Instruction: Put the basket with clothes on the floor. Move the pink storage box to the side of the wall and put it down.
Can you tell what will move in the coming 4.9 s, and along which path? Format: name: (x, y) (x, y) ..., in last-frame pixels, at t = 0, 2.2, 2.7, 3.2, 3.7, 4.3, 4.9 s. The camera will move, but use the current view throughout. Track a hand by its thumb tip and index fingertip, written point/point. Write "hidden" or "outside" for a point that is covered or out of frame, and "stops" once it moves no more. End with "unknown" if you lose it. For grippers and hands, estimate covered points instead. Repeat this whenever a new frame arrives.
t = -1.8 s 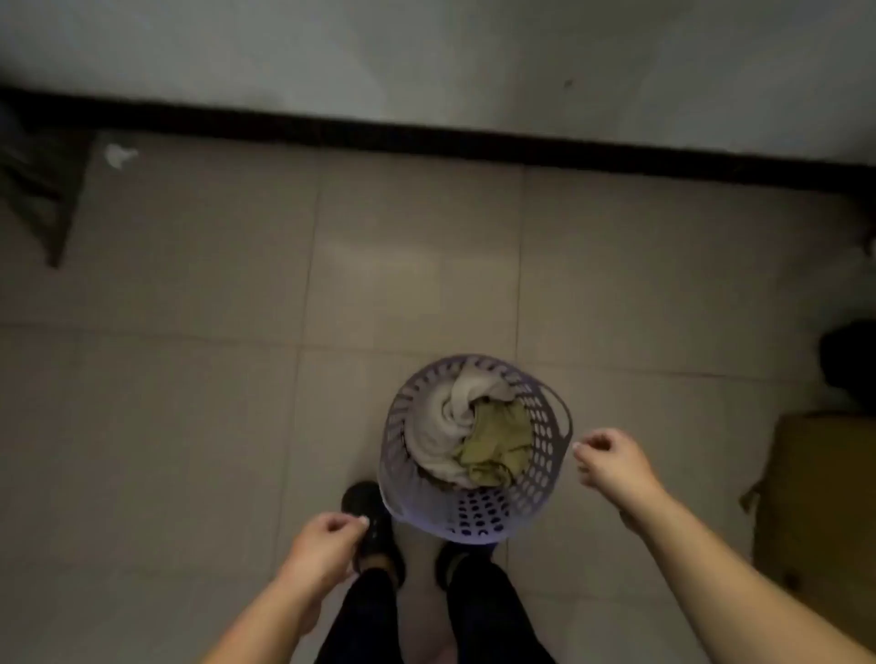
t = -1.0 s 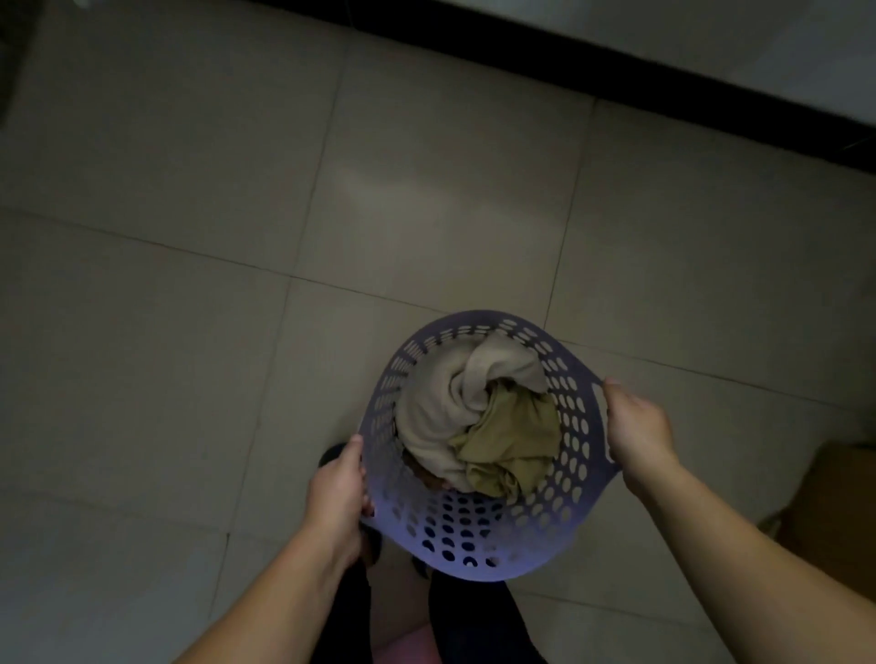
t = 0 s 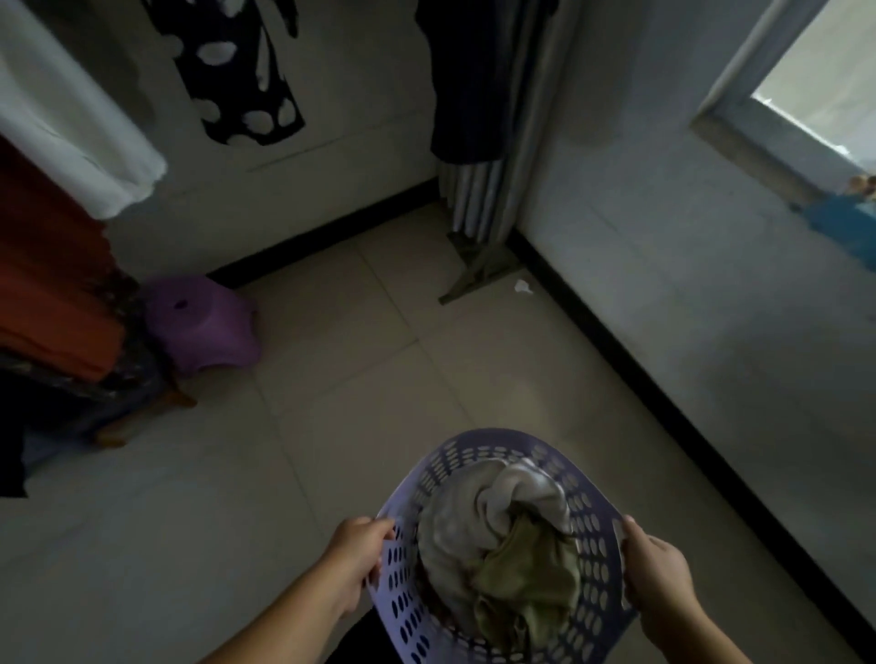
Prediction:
purple laundry basket with clothes: (501, 555) hidden (382, 235) (382, 235) (382, 235) (382, 235) hidden

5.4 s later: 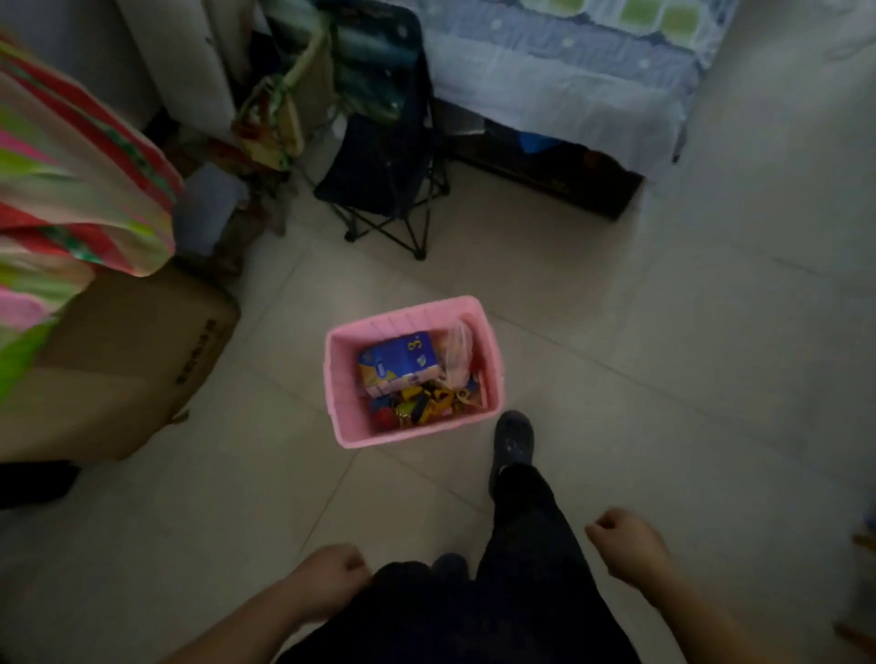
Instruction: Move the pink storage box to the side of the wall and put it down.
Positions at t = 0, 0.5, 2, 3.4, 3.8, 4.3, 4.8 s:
pink storage box with toys: (415, 371) (415, 371) (439, 325) outside outside outside outside
left hand: (364, 576)/(363, 589) (351, 377)/(354, 381) (313, 292)/(319, 315) outside/(773, 7) outside outside outside
right hand: (590, 531)/(596, 547) (494, 324)/(502, 337) (564, 296)/(567, 317) outside outside outside outside

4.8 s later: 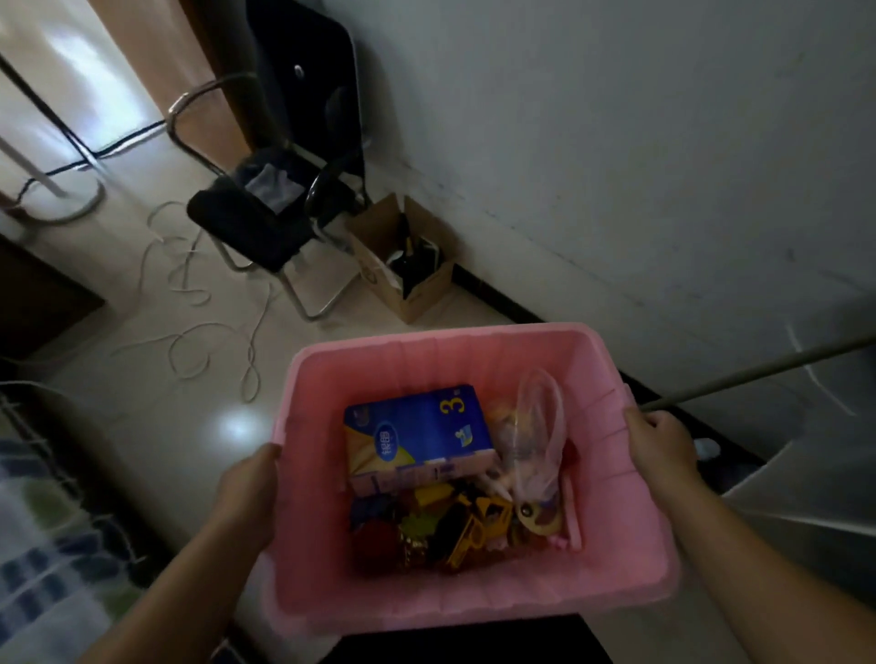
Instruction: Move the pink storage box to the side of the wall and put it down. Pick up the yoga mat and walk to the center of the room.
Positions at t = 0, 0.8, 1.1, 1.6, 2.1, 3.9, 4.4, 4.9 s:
pink storage box with toys: (465, 475) (494, 390) (496, 384) (504, 370) (506, 371) (517, 345) stops
left hand: (285, 450)/(291, 464) (430, 267)/(431, 284) (453, 278)/(449, 292) (472, 281)/(468, 290) (475, 284)/(470, 293) (483, 270)/(489, 255) (522, 571)/(512, 557) (592, 635)/(588, 626)
right hand: (626, 404)/(625, 425) (601, 357)/(606, 370) (588, 356)/(593, 377) (585, 359)/(588, 374) (576, 366)/(587, 376) (449, 479)/(436, 479) (249, 651)/(234, 654) outside

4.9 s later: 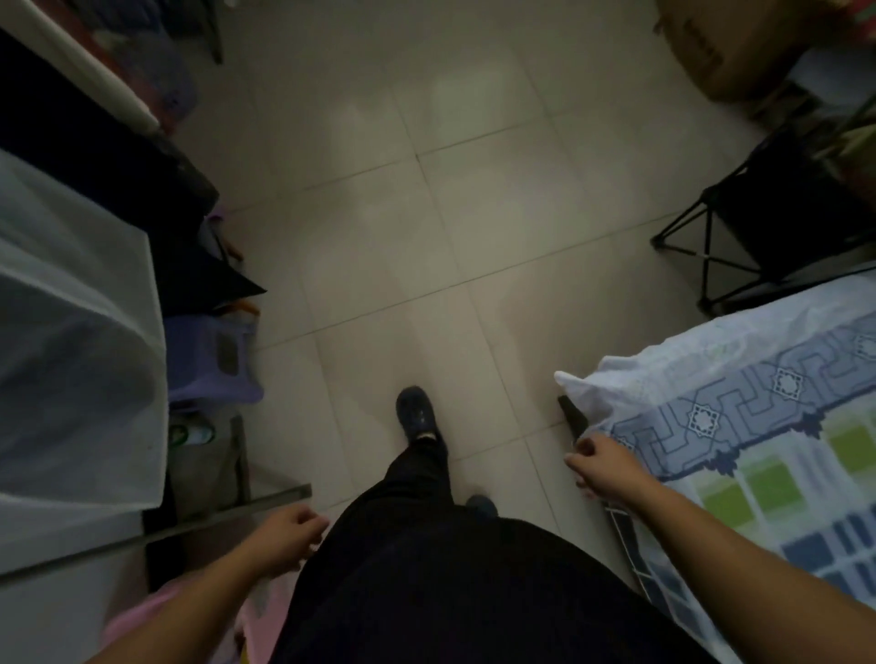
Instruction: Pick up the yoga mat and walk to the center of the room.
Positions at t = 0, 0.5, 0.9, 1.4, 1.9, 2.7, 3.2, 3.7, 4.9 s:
left hand: (321, 525)/(318, 538) (318, 233)/(317, 239) (399, 141)/(399, 150) (374, 62)/(372, 66) outside outside outside outside outside
right hand: (570, 463)/(576, 463) (566, 342)/(570, 352) (579, 180)/(587, 184) (547, 26)/(551, 37) outside outside outside outside outside

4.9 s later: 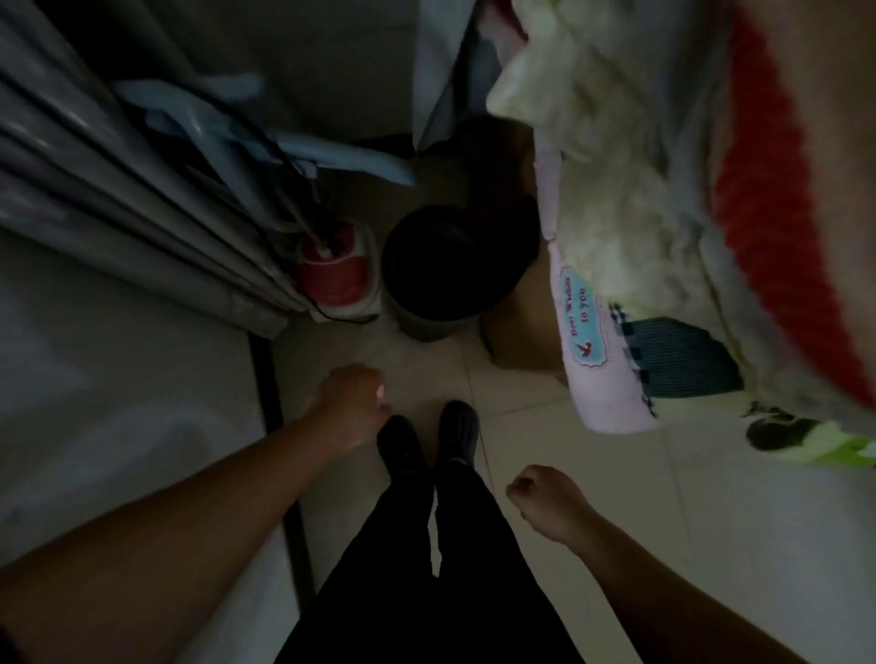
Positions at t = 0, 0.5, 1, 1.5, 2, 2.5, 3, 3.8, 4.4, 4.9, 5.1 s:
black yoga mat: (434, 271) (436, 254) (419, 255) (407, 322) (370, 419) (349, 412) (421, 427) (655, 567) (760, 645) outside outside
left hand: (390, 408)/(375, 396) (440, 326)/(437, 297) (432, 306)/(435, 297) (440, 358)/(420, 344) (411, 525)/(395, 505) (367, 557)/(355, 538) outside/(453, 638) outside outside outside outside
right hand: (517, 492)/(526, 505) (482, 453)/(483, 459) (488, 449)/(491, 455) (515, 471)/(527, 487) (551, 525)/(572, 542) outside outside outside outside outside outside

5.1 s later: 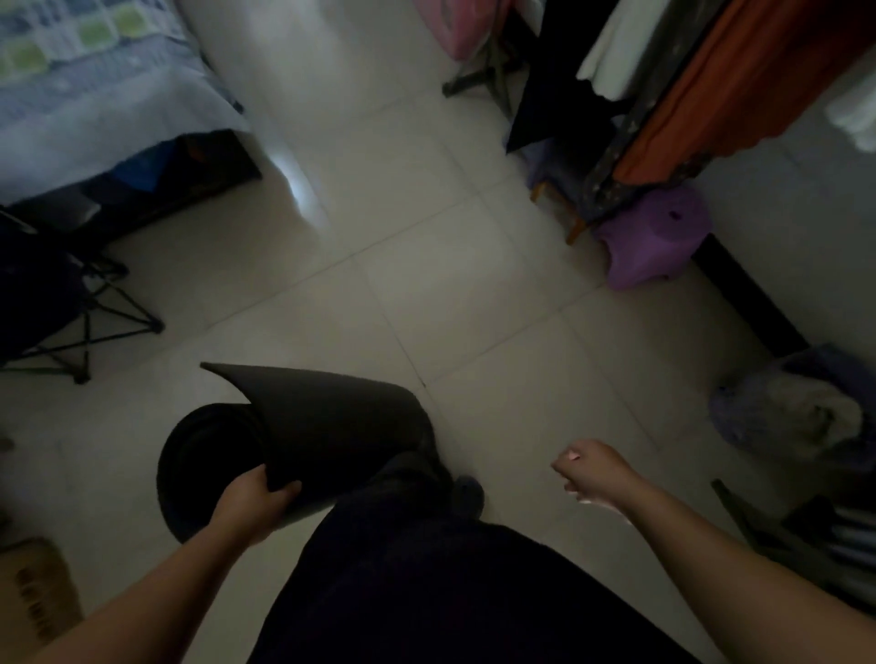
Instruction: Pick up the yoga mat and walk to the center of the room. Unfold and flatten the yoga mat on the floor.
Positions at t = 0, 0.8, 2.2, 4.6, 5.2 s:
black yoga mat: (294, 445) (257, 321) (181, 293) (314, 335) (298, 338)
left hand: (296, 483)/(288, 476) (292, 325)/(285, 330) (198, 281)/(199, 293) (384, 279)/(382, 280) (333, 308)/(322, 320)
right hand: (562, 471)/(570, 476) (494, 216)/(502, 216) (243, 188)/(248, 176) (349, 291)/(319, 301) (350, 291)/(319, 301)

